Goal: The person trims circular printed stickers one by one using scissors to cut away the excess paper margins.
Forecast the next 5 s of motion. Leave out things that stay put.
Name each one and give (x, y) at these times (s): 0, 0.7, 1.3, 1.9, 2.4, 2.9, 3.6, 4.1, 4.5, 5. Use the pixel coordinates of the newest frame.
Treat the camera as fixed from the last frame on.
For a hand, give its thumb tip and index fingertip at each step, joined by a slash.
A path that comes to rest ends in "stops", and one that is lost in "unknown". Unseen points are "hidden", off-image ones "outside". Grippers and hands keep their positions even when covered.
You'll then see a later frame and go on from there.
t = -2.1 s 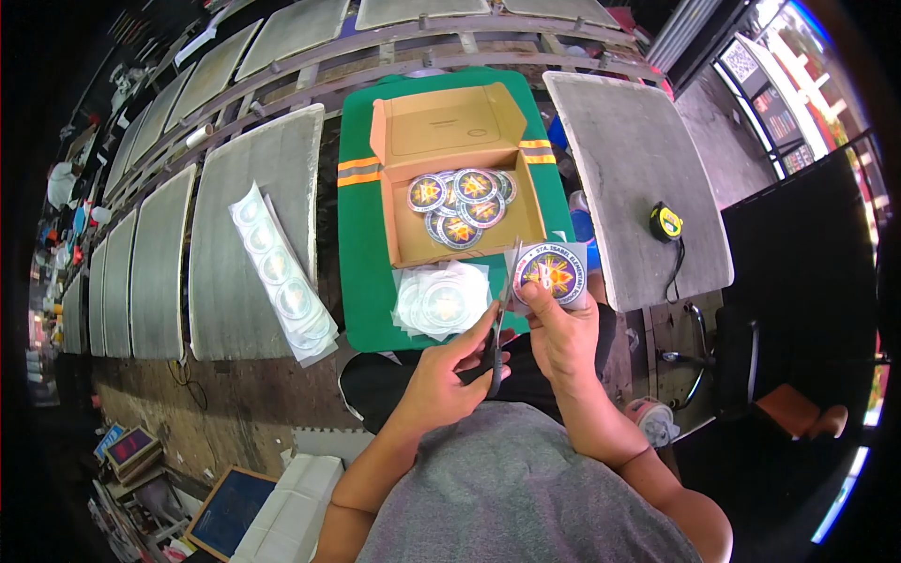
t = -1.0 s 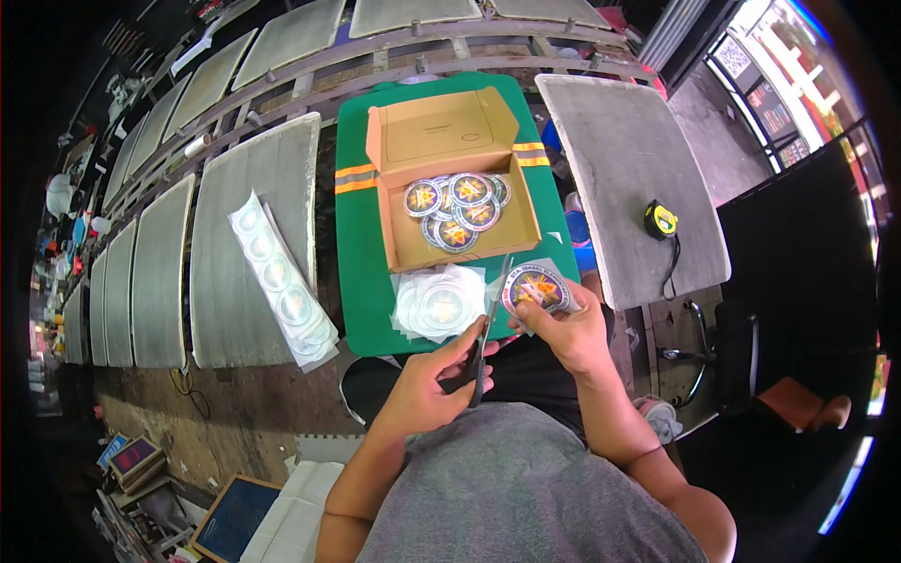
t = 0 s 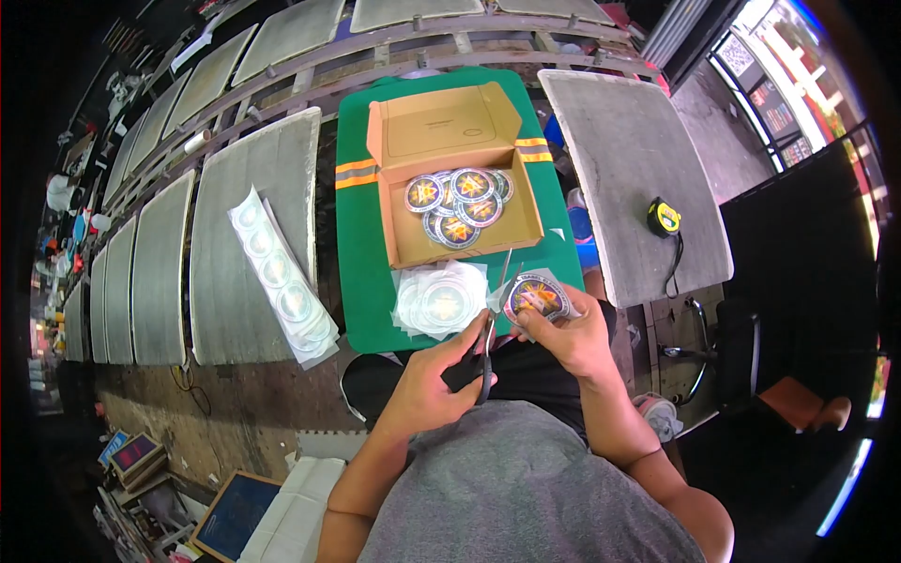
black-handled scissors: (494, 312) (495, 317) (490, 325) (466, 317) (440, 314) (506, 326) (503, 316) stops
round printed star-logo sticker: (536, 298) (537, 298) (548, 287) (503, 373) (504, 317) (546, 271) (544, 271) (545, 277) stops
left hand: (489, 381)/(485, 311) (483, 384)/(486, 316) (477, 385)/(483, 322) (477, 378)/(465, 310) (467, 337)/(433, 283) (508, 391)/(500, 320) (507, 375)/(495, 303) (512, 372)/(495, 301) (511, 370)/(494, 301) (504, 372)/(495, 306)
right hand: (523, 312)/(518, 303) (524, 313)/(519, 302) (537, 309)/(535, 286) (505, 390)/(496, 366) (492, 332)/(492, 315) (531, 278)/(536, 260) stops

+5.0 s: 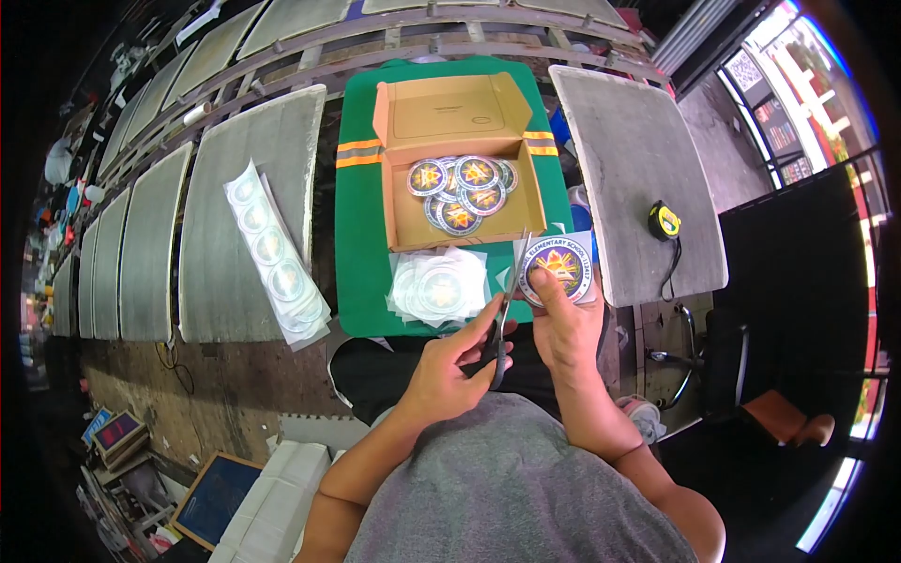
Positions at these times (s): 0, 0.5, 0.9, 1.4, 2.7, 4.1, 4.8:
black-handled scissors: (504, 304) (504, 313) (500, 318) (497, 313) (472, 308) (484, 310) (503, 301)
round printed star-logo sticker: (556, 269) (561, 271) (562, 275) (547, 289) (545, 299) (545, 264) (548, 263)
left hand: (502, 363)/(498, 294) (496, 366)/(499, 303) (489, 373)/(494, 309) (489, 378)/(489, 305) (469, 364)/(466, 299) (491, 364)/(481, 297) (498, 358)/(497, 292)
right hand: (540, 272)/(546, 253) (543, 276)/(545, 259) (545, 280)/(547, 262) (527, 294)/(527, 283) (531, 309)/(530, 299) (529, 273)/(532, 259) (533, 269)/(538, 253)

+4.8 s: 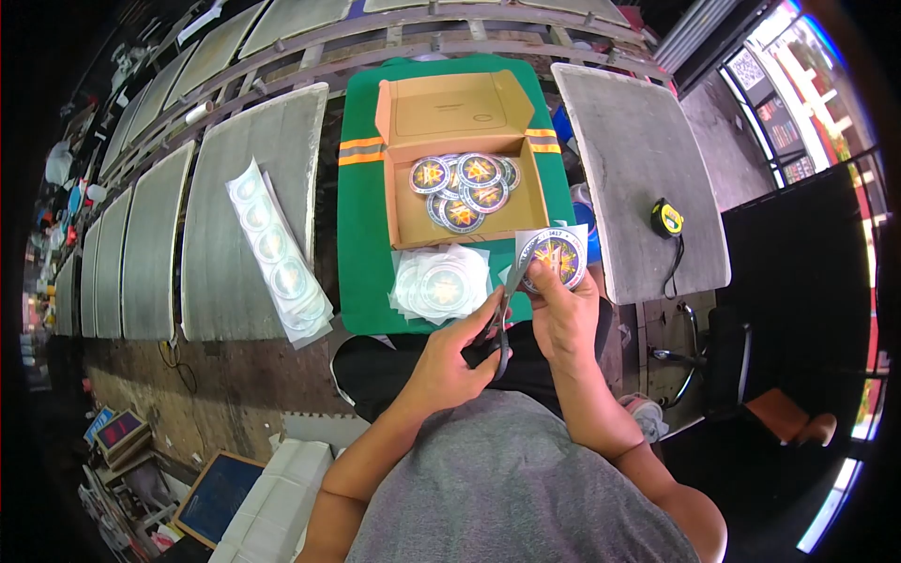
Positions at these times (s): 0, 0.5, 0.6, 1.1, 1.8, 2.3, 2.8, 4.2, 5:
black-handled scissors: (505, 298) (506, 298) (506, 298) (507, 302) (507, 308) (503, 309) (501, 307) (506, 313) (506, 321)
round printed star-logo sticker: (550, 260) (553, 269) (553, 269) (559, 268) (561, 268) (550, 280) (551, 289) (550, 273) (555, 274)
left hand: (501, 355)/(499, 289) (502, 356)/(502, 288) (500, 355)/(502, 289) (500, 356)/(502, 292) (500, 360)/(504, 297) (496, 363)/(499, 299) (490, 360)/(496, 296) (513, 374)/(514, 301) (506, 380)/(510, 313)
right hand: (535, 266)/(540, 250) (535, 270)/(542, 254) (534, 270)/(542, 254) (538, 270)/(545, 250) (538, 268)/(542, 253) (526, 287)/(529, 275) (527, 294)/(529, 283) (522, 283)/(531, 270) (531, 286)/(539, 269)

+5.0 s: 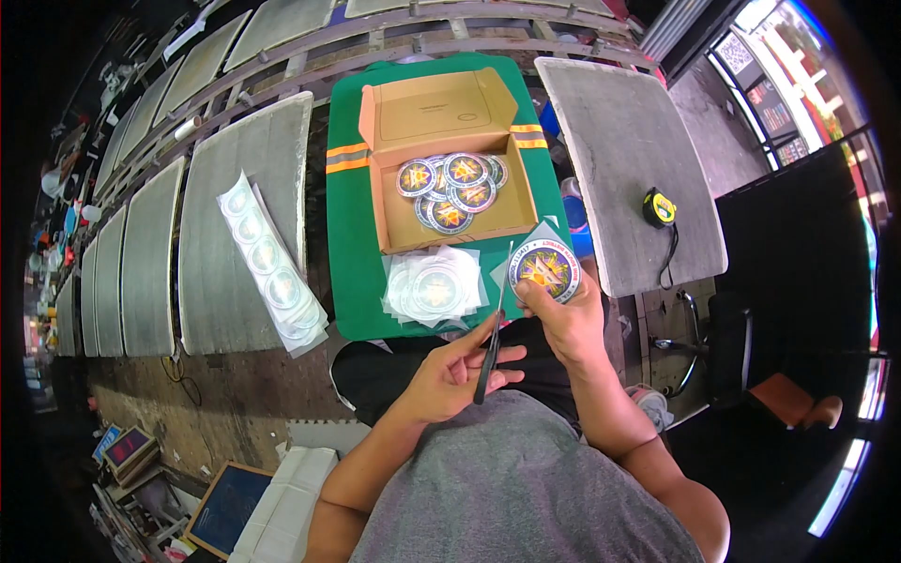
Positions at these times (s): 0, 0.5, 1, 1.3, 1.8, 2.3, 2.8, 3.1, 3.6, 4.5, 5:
black-handled scissors: (497, 321) (497, 328) (497, 331) (471, 323) (420, 280) (488, 312) (494, 307) (495, 308) stops
round printed star-logo sticker: (543, 272) (547, 274) (548, 277) (542, 294) (485, 318) (539, 253) (535, 259) (537, 260) (540, 260) stops
left hand: (500, 380)/(501, 312) (499, 385)/(501, 319) (498, 388)/(501, 321) (485, 371)/(477, 300) (452, 317)/(423, 269) (497, 364)/(485, 295) (507, 360)/(504, 293) (509, 363)/(505, 293) (507, 364)/(503, 293) (505, 367)/(503, 299) (497, 375)/(502, 309)
right hand: (519, 285)/(527, 267) (524, 288)/(529, 276) (528, 293)/(531, 276) (529, 316)/(529, 288) (489, 340)/(485, 321) (523, 261)/(528, 246) (516, 263)/(519, 251) (517, 263)/(521, 252) (519, 263)/(527, 250) (523, 265)/(528, 253) (522, 272)/(529, 252)

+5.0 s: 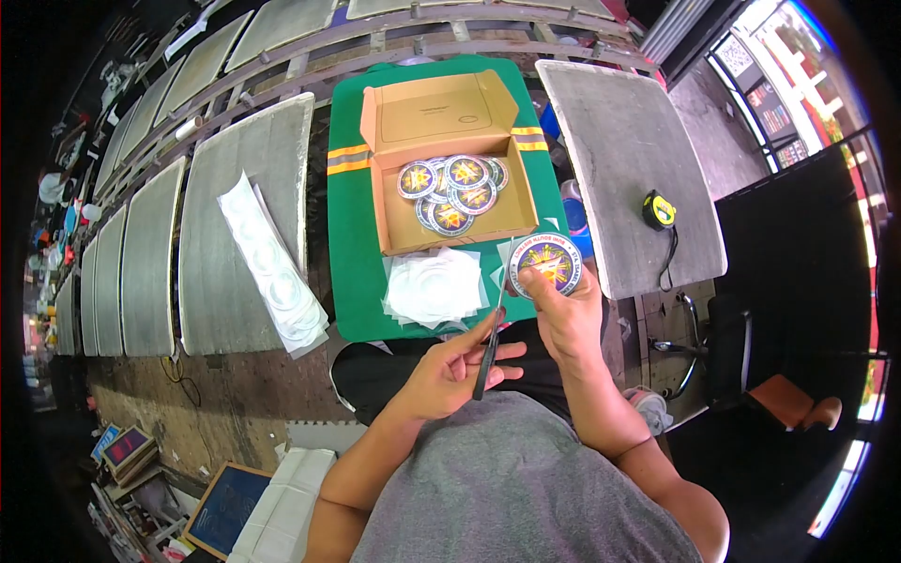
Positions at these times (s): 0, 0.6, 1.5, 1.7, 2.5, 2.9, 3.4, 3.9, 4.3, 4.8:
black-handled scissors: (497, 315) (496, 329) (496, 329) (496, 332) (497, 337) (497, 338) (494, 335) (493, 344) (498, 344) (501, 343)
round printed star-logo sticker: (545, 266) (548, 271) (546, 280) (547, 280) (549, 288) (550, 290) (548, 286) (561, 268) (566, 268) (556, 278)
left hand: (497, 376)/(502, 311) (494, 387)/(501, 322) (493, 388)/(498, 320) (492, 390)/(499, 322) (491, 398)/(503, 331) (491, 397)/(503, 331) (489, 393)/(499, 328) (479, 409)/(500, 344) (487, 405)/(504, 340) (495, 399)/(508, 331)
right hand: (522, 274)/(529, 254) (528, 281)/(528, 262) (525, 292)/(526, 274) (526, 295)/(527, 274) (529, 305)/(527, 288) (533, 312)/(531, 288) (531, 301)/(530, 284) (544, 278)/(546, 261) (545, 278)/(546, 261) (536, 289)/(537, 266)

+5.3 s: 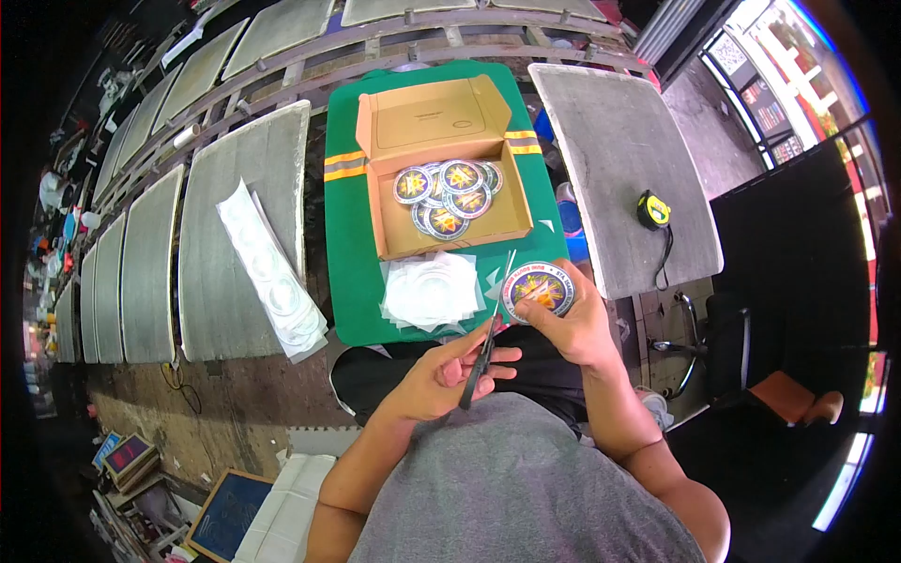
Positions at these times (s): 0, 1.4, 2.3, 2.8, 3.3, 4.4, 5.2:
black-handled scissors: (491, 328) (476, 348) (485, 338) (487, 335) (486, 340) (327, 264) (378, 257)
round printed star-logo sticker: (538, 293) (539, 302) (533, 314) (534, 312) (539, 310) (459, 178) (459, 178)
left hand: (490, 386)/(498, 319) (471, 406)/(482, 346) (477, 396)/(486, 332) (472, 389)/(487, 324) (469, 389)/(486, 329) (363, 287)/(331, 254) (390, 295)/(363, 256)
right hand: (519, 308)/(526, 275) (526, 319)/(532, 296) (521, 332)/(524, 308) (522, 331)/(525, 306) (527, 330)/(533, 305) (499, 258)/(503, 255) (457, 291)/(465, 257)

